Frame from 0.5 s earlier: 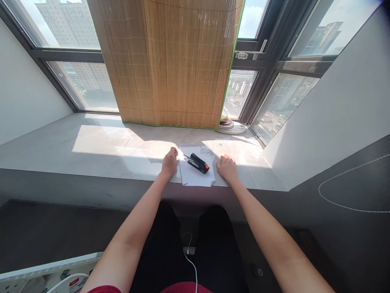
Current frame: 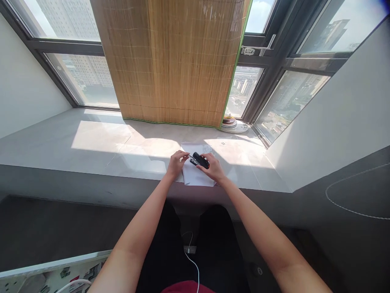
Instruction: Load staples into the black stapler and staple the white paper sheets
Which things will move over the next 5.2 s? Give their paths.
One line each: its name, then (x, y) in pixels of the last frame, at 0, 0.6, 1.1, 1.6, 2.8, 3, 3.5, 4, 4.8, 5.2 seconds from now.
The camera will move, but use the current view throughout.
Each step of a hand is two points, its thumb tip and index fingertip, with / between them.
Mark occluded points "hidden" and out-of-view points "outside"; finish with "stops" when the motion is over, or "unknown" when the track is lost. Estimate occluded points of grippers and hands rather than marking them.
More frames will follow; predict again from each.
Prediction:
black stapler: (200, 160) (200, 162) (201, 161) (204, 159) (229, 165) stops
white paper sheets: (199, 166) (199, 166) (199, 166) (199, 166) (225, 168) stops
left hand: (187, 156)/(190, 155) (189, 162)/(192, 161) (189, 163)/(191, 160) (187, 163)/(190, 152) (145, 153)/(137, 150) stops
right hand: (199, 164)/(201, 157) (202, 165)/(200, 158) (203, 164)/(201, 157) (206, 161)/(204, 154) (230, 168)/(228, 160) (241, 161)/(239, 161) (249, 165)/(250, 172) (249, 166)/(250, 172) stops

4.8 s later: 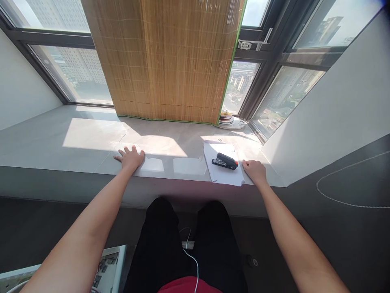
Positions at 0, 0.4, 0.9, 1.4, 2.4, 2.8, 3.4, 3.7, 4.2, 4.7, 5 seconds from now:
black stapler: (225, 161) (225, 161) (225, 161) (225, 161) (202, 153) (215, 154) (209, 151) stops
white paper sheets: (223, 164) (223, 164) (223, 164) (223, 164) (190, 162) (191, 162) (196, 165) stops
left hand: (141, 150)/(134, 147) (141, 150)/(134, 148) (141, 150)/(134, 148) (141, 150)/(134, 149) (171, 149)/(174, 147) (198, 159)/(192, 149) (202, 164)/(206, 156) stops
right hand: (244, 161)/(245, 169) (244, 161)/(244, 170) (244, 161)/(245, 169) (242, 158)/(245, 168) (201, 155)/(200, 147) (217, 155)/(213, 147) (210, 152)/(206, 143) stops

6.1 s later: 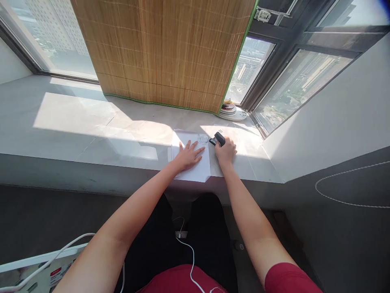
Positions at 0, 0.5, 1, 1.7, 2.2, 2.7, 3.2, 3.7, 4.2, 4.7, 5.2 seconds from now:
black stapler: (218, 140) (188, 144) (213, 147) (216, 151) (157, 145) (148, 144) (148, 144) (155, 143) (187, 143) (198, 148) (198, 147)
white paper sheets: (191, 157) (189, 157) (217, 159) (218, 158) (161, 152) (153, 152) (153, 152) (160, 152) (193, 153) stops
left hand: (202, 156)/(204, 147) (145, 139)/(140, 134) (145, 140)/(140, 137) (125, 141)/(118, 135) (124, 139)/(119, 135) (123, 138)/(119, 135) (121, 140)/(119, 137) (122, 140)/(119, 136) (154, 142)/(158, 138) (181, 155)/(182, 147) (181, 155)/(179, 143)
right hand: (219, 142)/(222, 138) (190, 146)/(193, 144) (211, 149)/(215, 150) (212, 137)/(212, 133) (160, 130)/(163, 124) (178, 124)/(177, 131) (186, 130)/(185, 134) (156, 147)/(155, 142) (188, 149)/(189, 142) (202, 152)/(202, 144) (210, 149)/(209, 150)

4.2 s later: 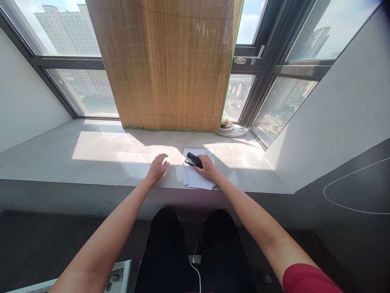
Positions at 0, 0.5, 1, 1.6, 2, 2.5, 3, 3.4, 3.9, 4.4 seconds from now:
black stapler: (194, 160) (204, 165) (204, 164) (203, 162) (192, 166) (203, 163) stops
small strip of staples: hidden hidden hidden hidden hidden (176, 162) (186, 158) hidden hidden hidden
left hand: (165, 163)/(168, 158) (189, 172)/(189, 165) (189, 172)/(186, 161) (178, 158)/(182, 156) (174, 155)/(183, 151) (168, 158)/(176, 153) (177, 147)/(196, 147) (173, 158)/(171, 154) (169, 162)/(164, 158) (166, 156)/(167, 153)
right hand: (195, 166)/(195, 159) (208, 167)/(206, 160) (214, 164)/(214, 166) (204, 165)/(203, 161) (197, 172)/(188, 171) (203, 165)/(206, 163) (186, 158)/(185, 156) (218, 155)/(218, 155) (228, 150)/(225, 149) (222, 160)/(222, 163)

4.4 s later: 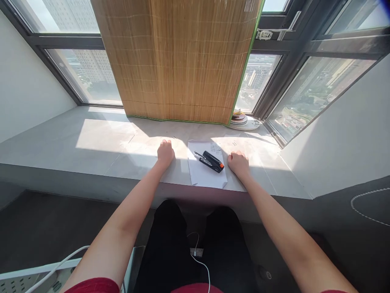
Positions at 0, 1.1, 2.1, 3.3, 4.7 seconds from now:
black stapler: (211, 162) (211, 162) (211, 162) (211, 161) (243, 170)
small strip of staples: hidden (193, 147) (199, 154) hidden hidden
left hand: (170, 149)/(171, 146) (192, 144)/(195, 147) (199, 155)/(201, 155) (195, 160)/(196, 148) (152, 152)/(146, 149)
right hand: (231, 157)/(230, 160) (232, 156)/(229, 159) (232, 155)/(230, 159) (224, 156)/(222, 160) (255, 152)/(250, 159)

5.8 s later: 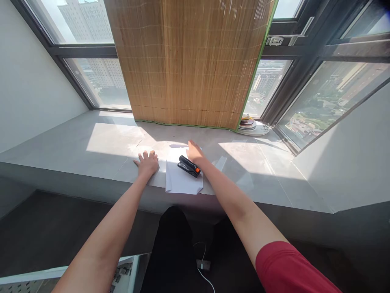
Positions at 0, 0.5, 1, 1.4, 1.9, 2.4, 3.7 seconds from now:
black stapler: (189, 166) (189, 165) (188, 163) (211, 166) (239, 160) (240, 165) (233, 161)
white paper sheets: (184, 170) (184, 170) (184, 169) (207, 172) (211, 172) (211, 173) (217, 178)
left hand: (155, 156)/(154, 152) (155, 156)/(154, 153) (154, 156)/(153, 153) (154, 156)/(153, 153) (157, 156)/(156, 155) (225, 173)/(219, 161) (229, 178)/(230, 168)
right hand: (187, 150)/(186, 145) (219, 152)/(219, 157) (188, 165)/(188, 162) (210, 172)/(208, 168) (243, 165)/(240, 154) (246, 167)/(241, 157) (237, 163)/(230, 153)

